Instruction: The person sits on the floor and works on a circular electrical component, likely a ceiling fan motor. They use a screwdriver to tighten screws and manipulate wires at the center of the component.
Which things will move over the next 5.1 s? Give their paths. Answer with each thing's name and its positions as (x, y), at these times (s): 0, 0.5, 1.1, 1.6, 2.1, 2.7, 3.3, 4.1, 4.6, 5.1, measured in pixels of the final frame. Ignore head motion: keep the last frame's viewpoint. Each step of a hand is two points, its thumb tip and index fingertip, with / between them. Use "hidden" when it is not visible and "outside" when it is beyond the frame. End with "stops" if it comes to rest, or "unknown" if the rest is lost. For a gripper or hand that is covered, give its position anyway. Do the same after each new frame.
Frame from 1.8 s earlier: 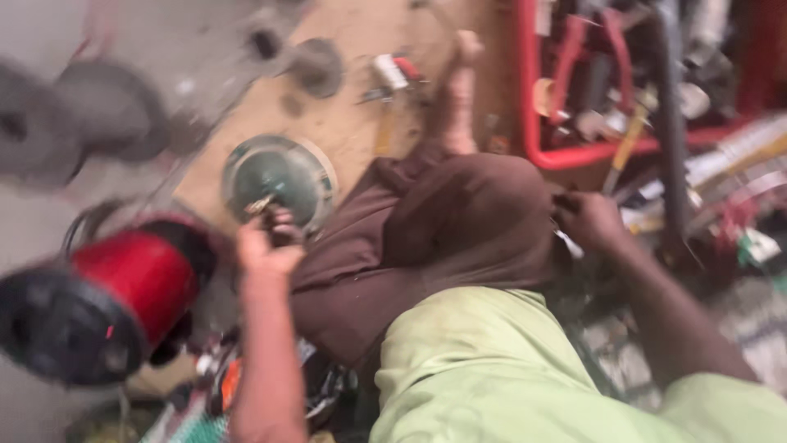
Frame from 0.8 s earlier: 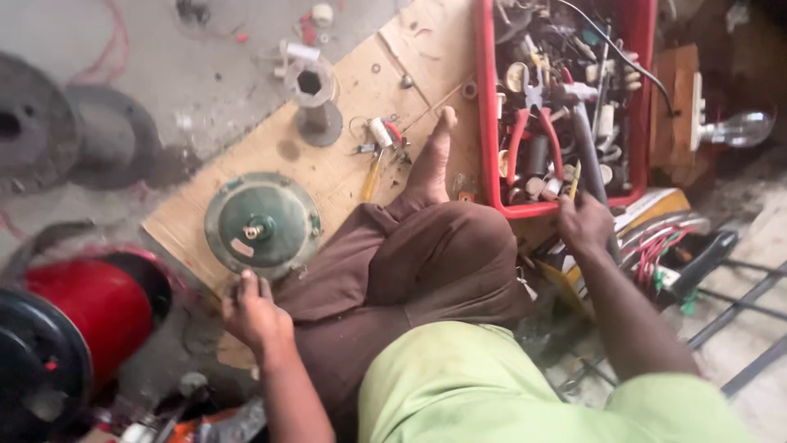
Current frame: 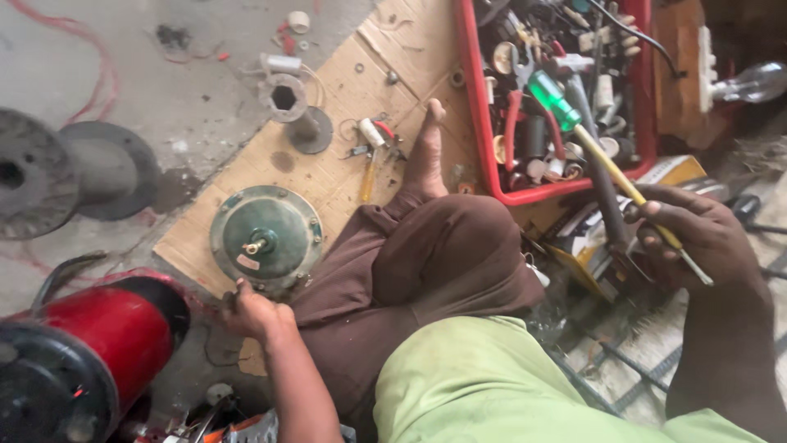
round green ceiling fan motor: (266, 240) (275, 226) (284, 221) (288, 221) (285, 222) (269, 216) (259, 196) (259, 195) (275, 200) (273, 209)
green-handled screwdriver with pale yellow shaft: (611, 170) (511, 161) (303, 154) (291, 156) (275, 182) (373, 184) (403, 232) (390, 200) (393, 236) (368, 218)
left hand: (239, 272)/(232, 276) (251, 244)/(249, 246) (238, 244)/(241, 243) (244, 245)/(246, 241) (256, 242)/(245, 240) (274, 226)/(239, 228) (246, 178)/(214, 195) (256, 183)/(201, 198) (254, 182)/(223, 207) (252, 198)/(205, 220)
right hand: (653, 214)/(639, 212) (499, 127)/(502, 83) (320, 139)/(303, 101) (302, 141)/(288, 115) (297, 185)/(255, 162) (392, 181)/(384, 168) (475, 263)/(468, 239) (443, 210)/(432, 192) (466, 268)/(459, 248) (466, 211)/(428, 211)

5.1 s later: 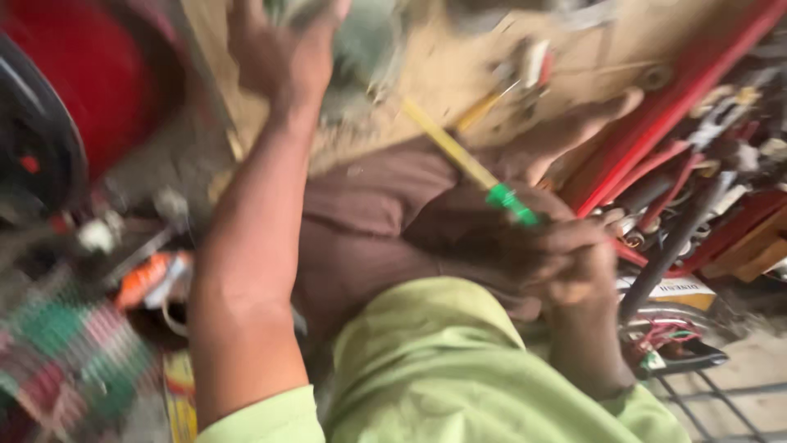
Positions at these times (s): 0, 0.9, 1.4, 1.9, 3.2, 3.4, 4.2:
round green ceiling fan motor: (348, 47) (348, 37) (311, 51) (274, 63) (278, 59) (272, 58) (294, 56)
green-handled screwdriver with pale yellow shaft: (477, 172) (446, 193) (444, 189) (710, 199) (776, 68) stops
left hand: (335, 12)/outside (348, 17)/outside (289, 15)/outside (217, 61)/(244, 56) (248, 68)/(252, 55) (257, 83)/(247, 85) (411, 145)/(377, 132)
right hand: (579, 249)/(542, 216) (479, 265)/(481, 244) (474, 273)/(452, 243) (653, 244)/(672, 247) outside outside outside

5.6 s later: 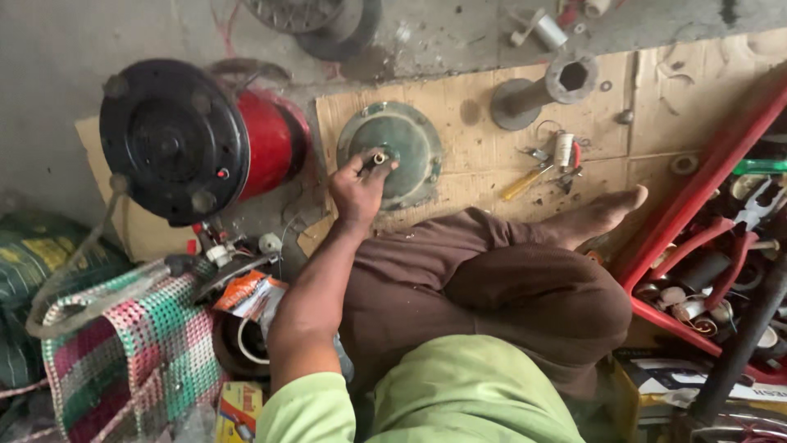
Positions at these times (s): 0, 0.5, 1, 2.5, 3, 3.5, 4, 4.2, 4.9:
round green ceiling fan motor: (389, 154) (366, 161) (374, 159) (395, 156) (395, 156) (404, 155) stops
long green-handled screwdriver with bright yellow sleeved shaft: hidden hidden hidden (456, 124) (431, 145) (450, 139) (495, 133) (482, 128) (475, 126)
left hand: (392, 161)/(379, 151) (379, 168)/(350, 134) (392, 157)/(368, 157) (456, 145)/(462, 139) (455, 149)/(460, 142) (390, 148)/(352, 136) (393, 155)/(362, 145) (392, 156)/(368, 150) (393, 157)/(350, 139)

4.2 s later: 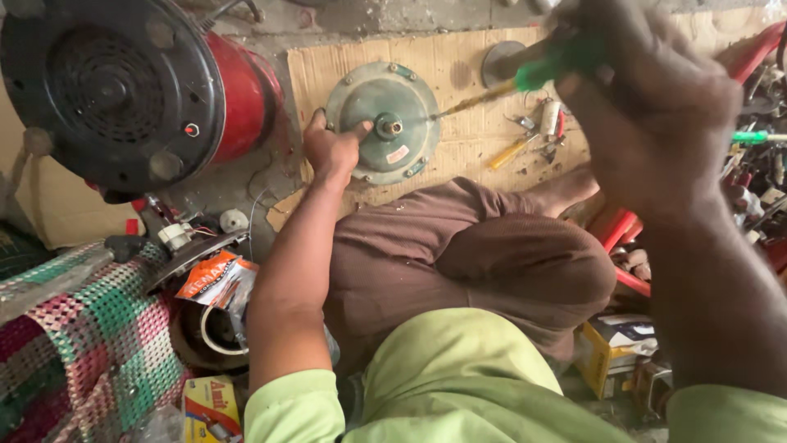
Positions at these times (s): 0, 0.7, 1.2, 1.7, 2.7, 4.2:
round green ceiling fan motor: (382, 123) (383, 125) (384, 124) (383, 123) (419, 88) (412, 95)
long green-handled screwdriver with bright yellow sleeved shaft: (510, 86) (505, 83) (519, 86) (528, 78) (529, 211) (519, 216)
left hand: (371, 124)/(343, 116) (371, 125)/(321, 104) (372, 127)/(328, 107) (371, 122)/(335, 107) (419, 97)/(380, 50) (411, 83)/(378, 58)
right hand: (572, 62)/(615, 10) (556, 79)/(594, 20) (571, 57)/outside (602, 25)/(612, 0) (579, 269)/(575, 236) (577, 296)/(539, 280)

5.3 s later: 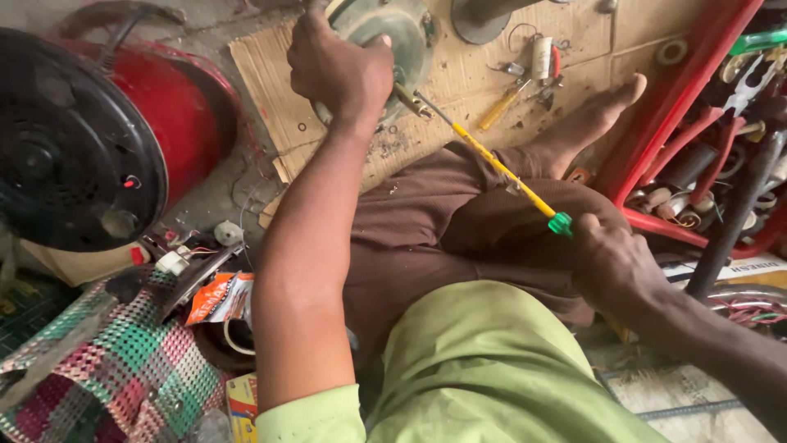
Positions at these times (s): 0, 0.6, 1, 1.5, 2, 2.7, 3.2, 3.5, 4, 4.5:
round green ceiling fan motor: (379, 52) (371, 65) (371, 66) (373, 76) (363, 78) (351, 80) (371, 64) (372, 65) (379, 60) (385, 60)
long green-handled screwdriver with bright yellow sleeved shaft: (516, 182) (500, 201) (497, 195) (498, 188) (511, 170) (539, 182) (522, 185) (522, 183) (527, 178) (510, 174)
left hand: (381, 40)/(321, 5) (361, 44)/(305, 16) (357, 44)/(308, 29) (354, 42)/(310, 39) unknown
right hand: (584, 258)/(586, 240) (555, 295)/(567, 278) (555, 310)/(545, 288) (554, 305)/(537, 273) (577, 264)/(550, 236) (602, 251)/(592, 211) (578, 243)/(570, 211) (575, 240)/(565, 209) (579, 230)/(571, 207) (570, 218)/(560, 199)

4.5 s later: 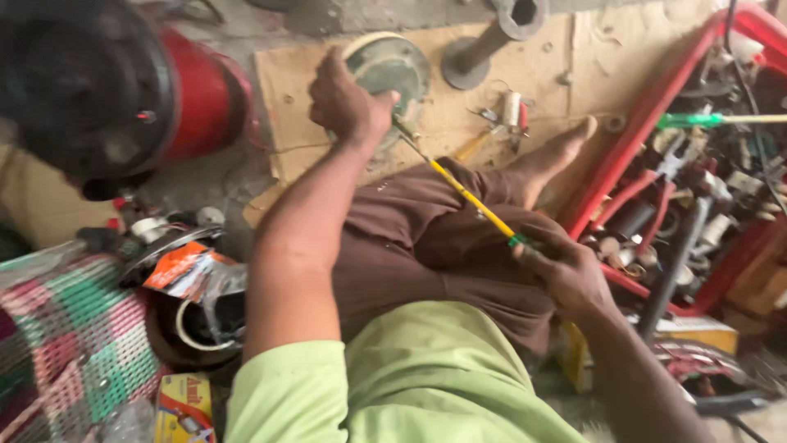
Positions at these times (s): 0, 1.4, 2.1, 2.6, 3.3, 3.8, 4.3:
round green ceiling fan motor: (381, 92) (369, 115) (384, 90) (382, 95) (379, 106) (373, 102) (368, 99)
long green-handled screwdriver with bright yellow sleeved shaft: (477, 204) (463, 191) (474, 216) (467, 238) (455, 234) (459, 230) (454, 220)
left hand: (393, 94)/(336, 46) (362, 97)/(327, 80) (388, 90)/(348, 52) (384, 101)/(343, 58) (367, 91)/(344, 83) unknown
right hand: (527, 250)/(520, 234) (547, 252)/(513, 259) (512, 275)/(516, 255) (506, 326)/(514, 318) (491, 331)/(497, 319) (503, 327)/(507, 324) (495, 312)/(479, 285)

